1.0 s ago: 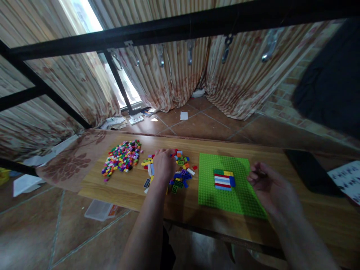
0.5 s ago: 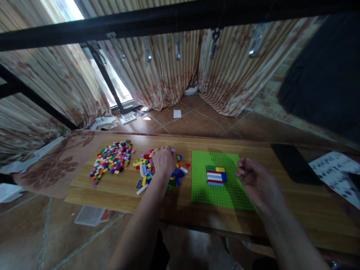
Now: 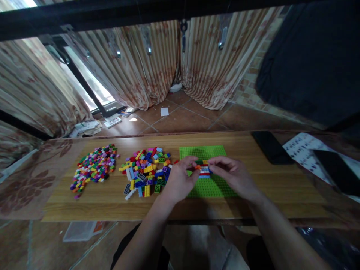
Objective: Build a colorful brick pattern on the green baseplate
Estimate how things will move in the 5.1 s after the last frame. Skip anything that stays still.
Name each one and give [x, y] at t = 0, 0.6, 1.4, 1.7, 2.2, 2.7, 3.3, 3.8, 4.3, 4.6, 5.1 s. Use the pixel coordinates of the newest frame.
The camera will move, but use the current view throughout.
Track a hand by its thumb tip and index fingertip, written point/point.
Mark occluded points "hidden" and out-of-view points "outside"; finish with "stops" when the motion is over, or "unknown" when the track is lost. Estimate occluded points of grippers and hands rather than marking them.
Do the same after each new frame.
small orange brick: [197, 167] [214, 176] [215, 176] [214, 176] [213, 175] [213, 175] [213, 175] [213, 175] [212, 176] hidden hidden
left hand: [198, 171]/[199, 161] [201, 170]/[205, 162] [195, 170]/[196, 162] [196, 170]/[196, 162] [201, 170]/[195, 160] [208, 171]/[193, 156] [208, 171]/[194, 156] [207, 170]/[193, 155] [187, 166]/[189, 153] [189, 166]/[189, 153] [184, 155]/[184, 148]
right hand: [209, 167]/[208, 164] [217, 178]/[214, 179] [216, 178]/[213, 178] [215, 178]/[213, 179] [213, 176]/[210, 178] [219, 173]/[215, 173] [215, 173]/[214, 177] [215, 173]/[215, 177] [213, 170]/[209, 160] [204, 178]/[199, 161] [206, 182]/[200, 166]

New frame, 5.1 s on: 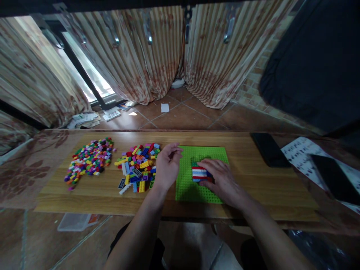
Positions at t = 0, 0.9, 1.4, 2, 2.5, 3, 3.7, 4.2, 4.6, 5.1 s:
green baseplate: [203, 173] [203, 173] [203, 173] [203, 173] [203, 173] [203, 173] [203, 173] [203, 173] [204, 170] [202, 164]
left hand: [180, 153]/[181, 146] [192, 161]/[198, 155] [212, 174]/[206, 160] [216, 174]/[209, 159] [214, 176]/[209, 160] [198, 159]/[201, 152] [199, 174]/[203, 166] [184, 159]/[189, 153] [182, 152]/[182, 146] [200, 167]/[201, 164]
right hand: [201, 181]/[196, 165] [194, 167]/[191, 153] [191, 168]/[185, 153] [190, 168]/[186, 152] [189, 167]/[184, 151] [204, 155]/[199, 148] [209, 157]/[203, 155] [198, 183]/[192, 163] [199, 179]/[194, 160] [202, 174]/[201, 153]

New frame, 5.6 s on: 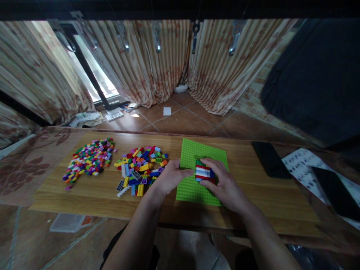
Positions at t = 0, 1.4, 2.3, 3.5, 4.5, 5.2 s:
green baseplate: [204, 173] [201, 180] stops
small dark blue brick: hidden [166, 175] [166, 176] [194, 165] [196, 170] [194, 171]
left hand: [199, 173]/[200, 169] [146, 144]/[145, 140] [119, 146]/[115, 143] [194, 165]/[195, 165] [186, 169]/[191, 164] [191, 171]/[191, 164]
right hand: [202, 180]/[200, 161] [190, 182]/[186, 171] [170, 178]/[166, 173] [196, 169]/[195, 167] [195, 175]/[193, 166] [193, 176]/[191, 166]

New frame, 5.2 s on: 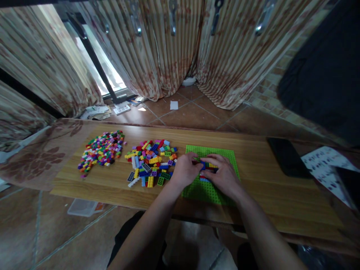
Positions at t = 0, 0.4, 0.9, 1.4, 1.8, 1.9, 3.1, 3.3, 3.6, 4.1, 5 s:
left hand: [201, 165]/[201, 158] [201, 165]/[200, 157] [201, 165]/[199, 158] [200, 165]/[200, 158] [201, 164]/[203, 158] [203, 166]/[204, 158] [203, 170]/[208, 161] stops
right hand: [202, 171]/[200, 160] [206, 167]/[202, 161] [205, 167]/[202, 162] [206, 166]/[203, 157] [222, 157]/[215, 155] [220, 159]/[213, 156] [211, 165]/[205, 165] stops

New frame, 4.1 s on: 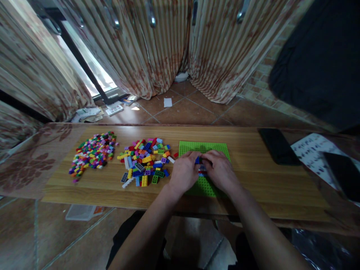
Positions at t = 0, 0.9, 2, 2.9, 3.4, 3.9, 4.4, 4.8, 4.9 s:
left hand: [197, 166]/[203, 157] [197, 165]/[202, 157] [197, 165]/[203, 158] [194, 171]/[196, 151] [195, 171]/[197, 153] [194, 172]/[195, 151] [192, 169]/[194, 151] [189, 169]/[194, 152] [189, 169]/[194, 152]
right hand: [205, 160]/[199, 161] [205, 160]/[199, 159] [204, 160]/[198, 159] [197, 166]/[190, 160] [196, 164]/[190, 159] [200, 161]/[197, 154] [195, 165]/[193, 157] stops

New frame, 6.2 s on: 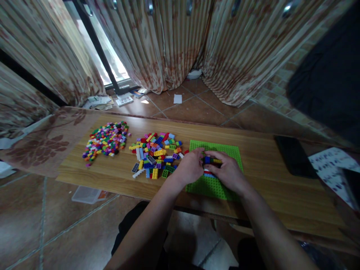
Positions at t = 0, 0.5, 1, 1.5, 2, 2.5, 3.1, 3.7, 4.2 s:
small light blue brick: hidden hidden hidden hidden hidden hidden hidden [179, 145] [214, 158]
left hand: [199, 164]/[207, 151] [200, 162]/[205, 150] [201, 160]/[207, 149] [201, 161]/[209, 150] [205, 163]/[211, 152] [183, 146]/[187, 139] [153, 165]/[149, 157] [184, 151]/[183, 146] [216, 150]/[215, 155]
right hand: [206, 165]/[203, 155] [209, 165]/[207, 152] [210, 162]/[205, 160] [210, 161]/[206, 159] [213, 159]/[209, 157] [222, 152]/[218, 149] [233, 149]/[229, 147] [228, 150]/[224, 148] [216, 163]/[211, 153]

